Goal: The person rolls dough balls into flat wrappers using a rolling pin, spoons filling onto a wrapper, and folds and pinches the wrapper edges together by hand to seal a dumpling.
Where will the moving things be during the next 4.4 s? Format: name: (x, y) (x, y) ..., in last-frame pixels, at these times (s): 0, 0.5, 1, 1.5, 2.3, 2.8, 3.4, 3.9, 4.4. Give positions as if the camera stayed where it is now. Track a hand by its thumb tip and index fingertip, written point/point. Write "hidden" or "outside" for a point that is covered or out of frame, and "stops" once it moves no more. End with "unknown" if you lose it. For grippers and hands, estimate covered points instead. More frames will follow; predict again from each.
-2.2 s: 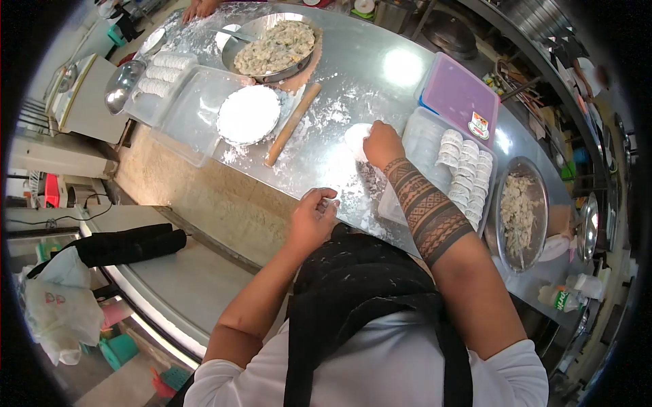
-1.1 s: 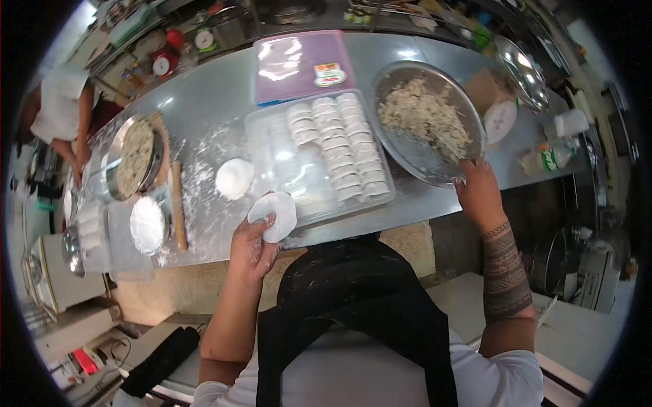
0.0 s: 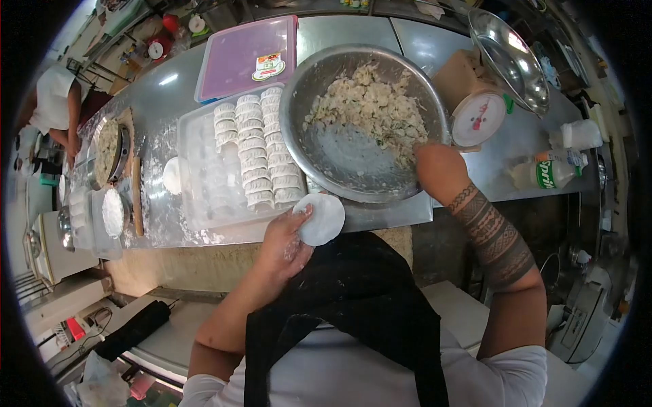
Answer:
round white dumpling wrapper: (319, 219) (316, 213) (310, 208) (308, 205) (309, 206) (310, 207) (292, 184) (244, 184) (203, 200)
flat metal filling spatula: hidden (424, 140) (415, 136) (409, 155) (417, 143) (404, 167) (351, 183) (298, 185) (238, 198)
left hand: (308, 205)/(323, 199) (304, 201)/(318, 194) (295, 194)/(311, 188) (293, 193)/(308, 188) (294, 193)/(310, 187) (296, 194)/(311, 187) (258, 174)/(283, 163) (213, 174)/(239, 159) (172, 184)/(202, 165)
right hand: (423, 158)/(420, 157) (439, 151)/(426, 140) (427, 144)/(414, 134) (440, 154)/(433, 152) (435, 140)/(422, 138) (440, 161)/(426, 161) (423, 199)/(383, 181) (400, 210)/(346, 185) (329, 222)/(274, 198)

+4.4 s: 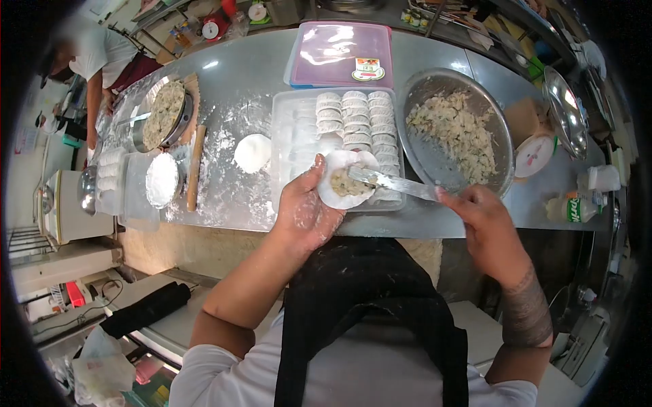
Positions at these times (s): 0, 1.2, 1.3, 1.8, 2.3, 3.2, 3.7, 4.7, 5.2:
round white dumpling wrapper: (347, 180) (365, 186) (375, 193) (409, 206) (403, 204) (399, 210) (398, 209) (367, 195) (368, 191)
flat metal filling spatula: (399, 185) (505, 169) (499, 178) hidden hidden (484, 193) (490, 193) (442, 185) (463, 170)
left hand: (319, 155)/(344, 145) (351, 169)/(362, 167) (364, 178)/(376, 177) (397, 191)/(403, 188) (394, 190)/(399, 189) (389, 196)/(396, 196) (388, 197)/(395, 197) (339, 168)/(361, 163) (335, 169)/(358, 159)
right hand: (468, 219)/(439, 192) (537, 195)/(526, 174) (525, 194)/(516, 180) (490, 177)/(489, 175) (497, 183)/(496, 184) (513, 192)/(503, 189) (516, 187)/(509, 184) (471, 207)/(451, 184) (461, 176)/(458, 157)

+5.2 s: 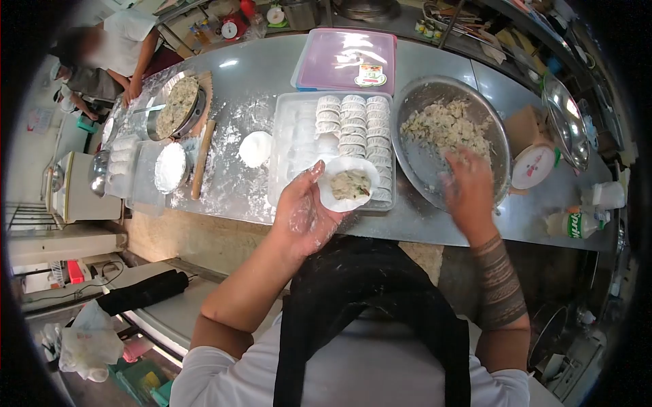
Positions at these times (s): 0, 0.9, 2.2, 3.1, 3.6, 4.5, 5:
round white dumpling wrapper: (348, 184) (261, 221) (273, 244) (368, 280) (374, 278) (381, 275) (368, 265)
flat metal filling spatula: (455, 175) (479, 198) stops
left hand: (318, 161)/(342, 155) (283, 242)/(263, 185) (299, 263)/(288, 212) (384, 301)/(371, 254) (392, 297)/(382, 258) (398, 295)/(388, 256) (379, 287)/(372, 248)
right hand: (448, 178)/(445, 158) (301, 239)/(308, 204) (323, 259)/(323, 247) (406, 276)/(412, 262) (415, 279)/(418, 270) (414, 278)/(418, 266) (400, 267)/(404, 255)

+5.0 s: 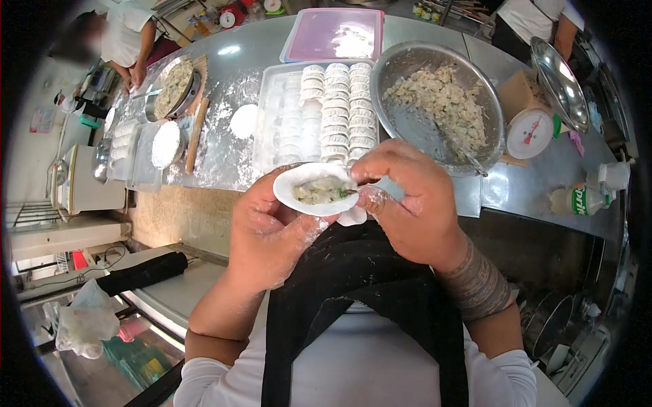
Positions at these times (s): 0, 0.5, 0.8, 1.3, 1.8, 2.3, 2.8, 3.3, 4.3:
round white dumpling wrapper: (318, 190) (297, 179) (283, 174) (258, 169) (237, 164) (220, 165) (218, 170) stops
left hand: (330, 215)/(324, 174) (307, 201)/(301, 162) (287, 188)/(282, 156) (261, 180)/(260, 149) (234, 178)/(237, 148) (218, 179)/(223, 151) (215, 176)/(219, 148) (217, 171)/(219, 147) (216, 164)/(219, 144)
right hand: (358, 196)/(359, 179) (329, 188)/(335, 171) (312, 187)/(315, 173) (280, 179)/(283, 162) (252, 169)/(255, 154) (230, 162)/(235, 150) (227, 167)/(230, 155) (225, 168)/(229, 155) (226, 159)/(228, 149)

